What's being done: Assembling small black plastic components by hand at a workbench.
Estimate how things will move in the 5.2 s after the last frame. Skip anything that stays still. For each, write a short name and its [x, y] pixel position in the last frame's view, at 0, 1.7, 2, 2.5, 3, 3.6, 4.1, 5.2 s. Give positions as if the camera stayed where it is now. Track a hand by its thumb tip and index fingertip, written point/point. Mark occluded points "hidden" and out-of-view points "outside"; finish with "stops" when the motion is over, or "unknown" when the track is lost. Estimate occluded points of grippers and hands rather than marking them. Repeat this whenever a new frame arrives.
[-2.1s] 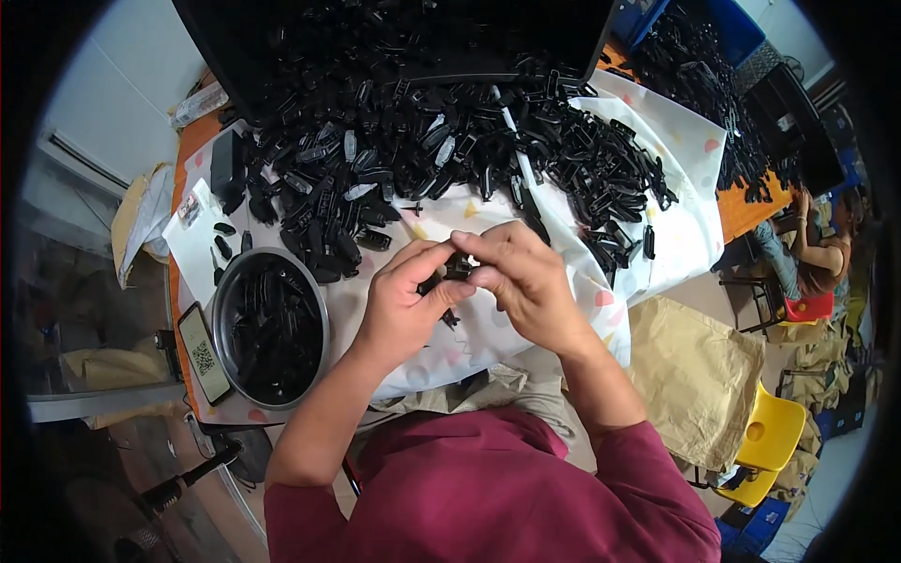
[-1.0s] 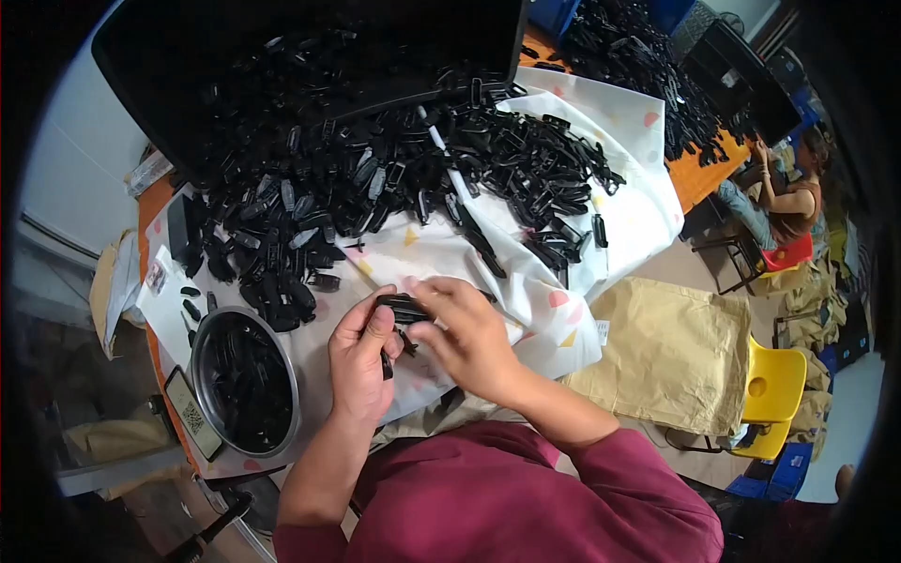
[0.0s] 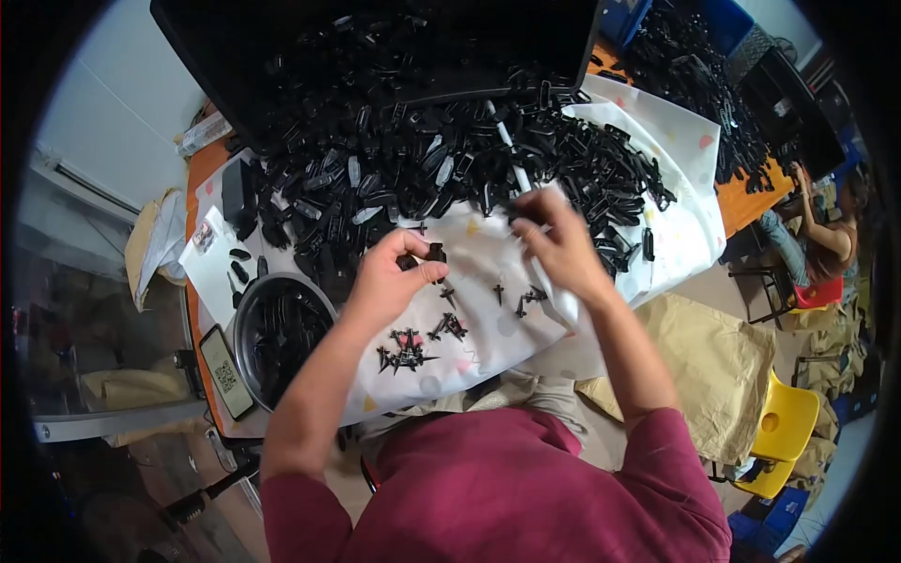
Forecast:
black plastic clip body: hidden hidden hidden [411, 245] [405, 274] [434, 289] [467, 280] hidden
black plastic loop lever: hidden [442, 245] [458, 245] [464, 234] [432, 268] [454, 283] [477, 281] hidden
left hand: [443, 273]/[430, 260] [330, 325]/[330, 311] [349, 293]/[340, 277] [408, 259]/[401, 242] [422, 286]/[408, 251] [439, 304]/[434, 264] [465, 286]/[471, 271] [465, 271]/[460, 230]
right hand: [521, 221]/[520, 209] [432, 305]/[434, 290] [465, 258]/[474, 244] [471, 247]/[466, 236] [453, 262]/[438, 256] [461, 276]/[460, 281] [479, 290]/[485, 285] [486, 246]/[476, 225]

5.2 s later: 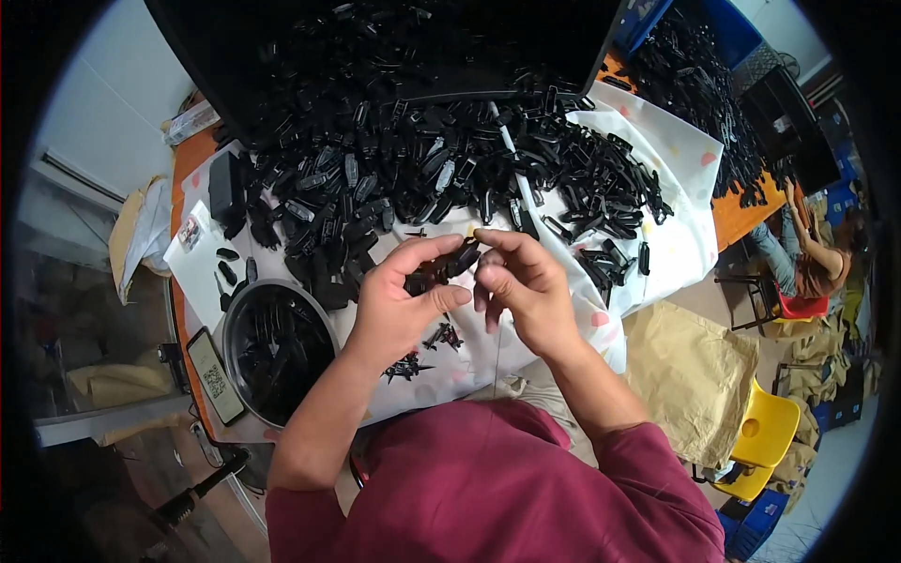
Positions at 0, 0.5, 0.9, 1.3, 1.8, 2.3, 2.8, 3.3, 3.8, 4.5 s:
black plastic clip body: [439, 270] [448, 300] [450, 302] [458, 291] [465, 294] hidden hidden hidden hidden hidden
black plastic loop lever: [479, 256] [482, 297] [477, 300] [484, 298] [479, 303] hidden hidden hidden hidden hidden
black plastic clip body: hidden hidden hidden hidden hidden hidden [435, 245] [415, 269] [444, 283] [459, 284]
black plastic loop lever: hidden hidden hidden hidden hidden [558, 225] [466, 251] [472, 265] [480, 277] [478, 292]
left hand: [466, 290]/[461, 247] [472, 325]/[465, 281] [468, 323]/[459, 289] [464, 297]/[462, 277] [451, 288]/[460, 275] [358, 236]/[345, 224] [439, 266]/[435, 232] [441, 278]/[431, 238] [459, 302]/[449, 262] [442, 287]/[449, 264]
right hand: [488, 266]/[478, 242] [494, 292]/[487, 288] [477, 297]/[480, 299] [472, 310]/[481, 295] [470, 319]/[472, 308] [560, 232]/[567, 225] [472, 259]/[461, 228] [508, 255]/[498, 244] [502, 257]/[491, 258] [469, 302]/[474, 282]

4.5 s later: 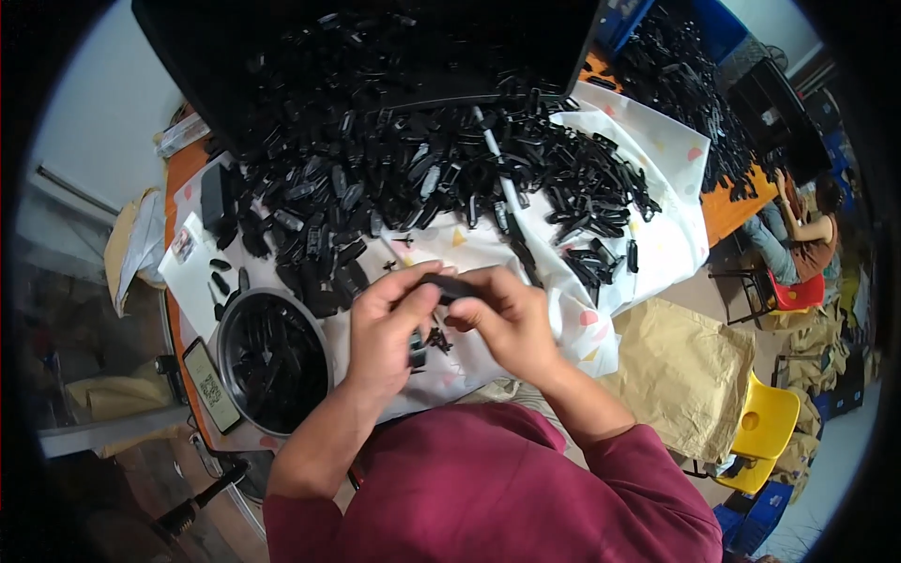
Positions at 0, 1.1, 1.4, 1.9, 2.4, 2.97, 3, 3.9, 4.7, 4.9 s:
black plastic clip body: hidden hidden [425, 260] [421, 280] [435, 289] hidden hidden hidden hidden hidden
black plastic loop lever: hidden [495, 226] [451, 243] [444, 277] [448, 282] hidden hidden hidden hidden hidden
black plastic clip body: hidden hidden hidden hidden hidden hidden hidden [421, 303] [404, 316] [396, 319]
black plastic loop lever: hidden hidden hidden hidden hidden [448, 266] [448, 265] [451, 301] [413, 325] [403, 328]
left hand: [427, 290]/[435, 267] [371, 276]/[369, 264] [420, 270]/[412, 232] [422, 297]/[420, 263] [441, 308]/[433, 272] [348, 246]/[349, 239] [350, 248]/[350, 241] [412, 296]/[413, 287] [372, 308]/[394, 299] [360, 315]/[385, 307]
right hand: [455, 304]/[460, 285] [494, 229]/[502, 223] [468, 253]/[462, 227] [458, 294]/[447, 269] [454, 310]/[455, 283] [456, 278]/[458, 261] [455, 277]/[458, 262] [469, 291]/[468, 295] [413, 340]/[420, 311] [406, 346]/[408, 315]

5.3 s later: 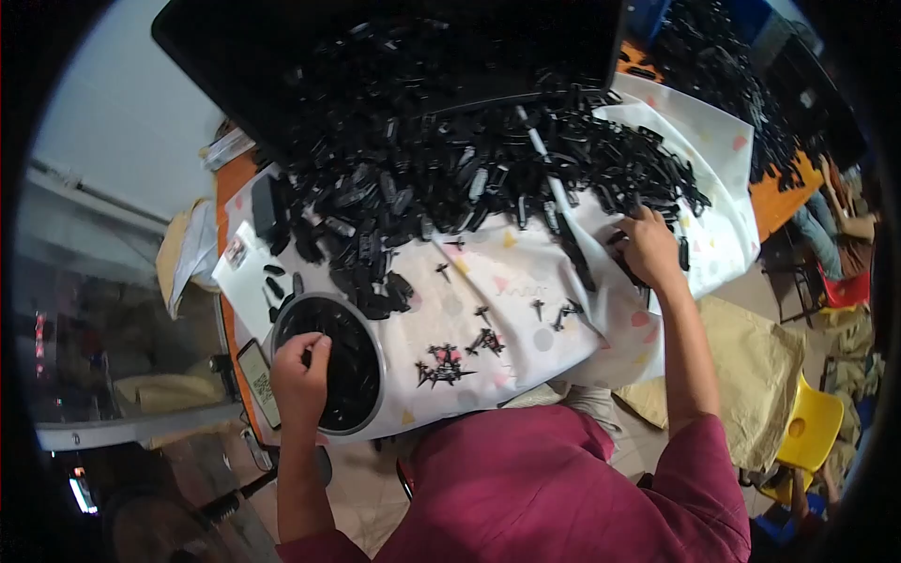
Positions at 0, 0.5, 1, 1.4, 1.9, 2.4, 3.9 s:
black plastic clip body: hidden hidden [446, 278] [455, 300] [488, 297] [473, 305] hidden
black plastic loop lever: [619, 236] [557, 260] [477, 275] [464, 284] [517, 297] [509, 314] hidden
left hand: [326, 337]/[321, 331] [406, 296]/[401, 291] [442, 264]/[441, 264] [434, 315]/[445, 303] [488, 312]/[478, 274] [478, 327]/[468, 291] [416, 243]/[399, 243]
right hand: [616, 244]/[611, 227] [542, 263]/[547, 249] [461, 287]/[467, 271] [460, 288]/[468, 286] [531, 314]/[521, 280] [539, 325]/[518, 295] [643, 281]/[645, 256]

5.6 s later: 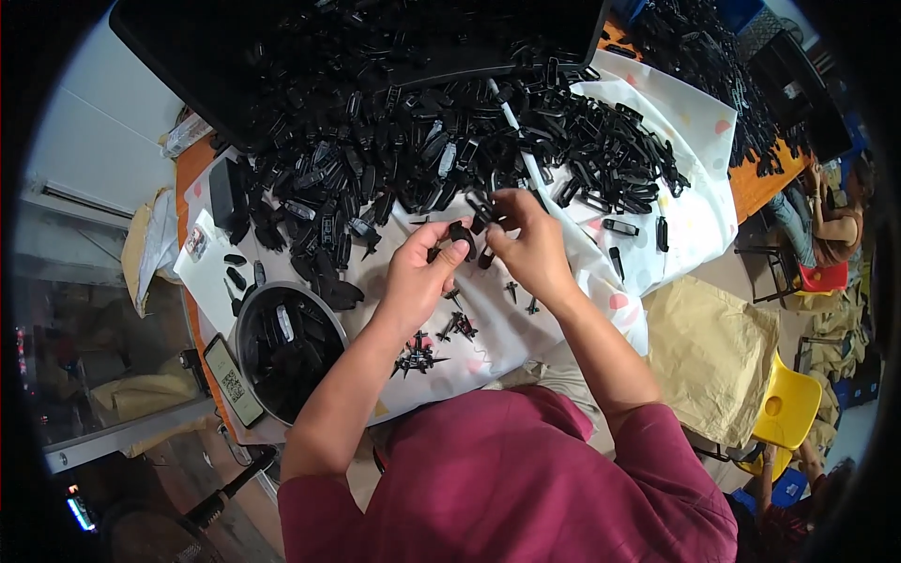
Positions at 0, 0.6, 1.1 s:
black plastic clip body: [459, 238] [430, 258] [433, 259]
black plastic loop lever: [483, 208] [466, 251] [474, 260]
left hand: [465, 242]/[467, 227] [443, 272]/[433, 246] [442, 257]/[443, 232]
right hand: [493, 228]/[492, 208] [506, 268]/[471, 241] [486, 283]/[459, 253]

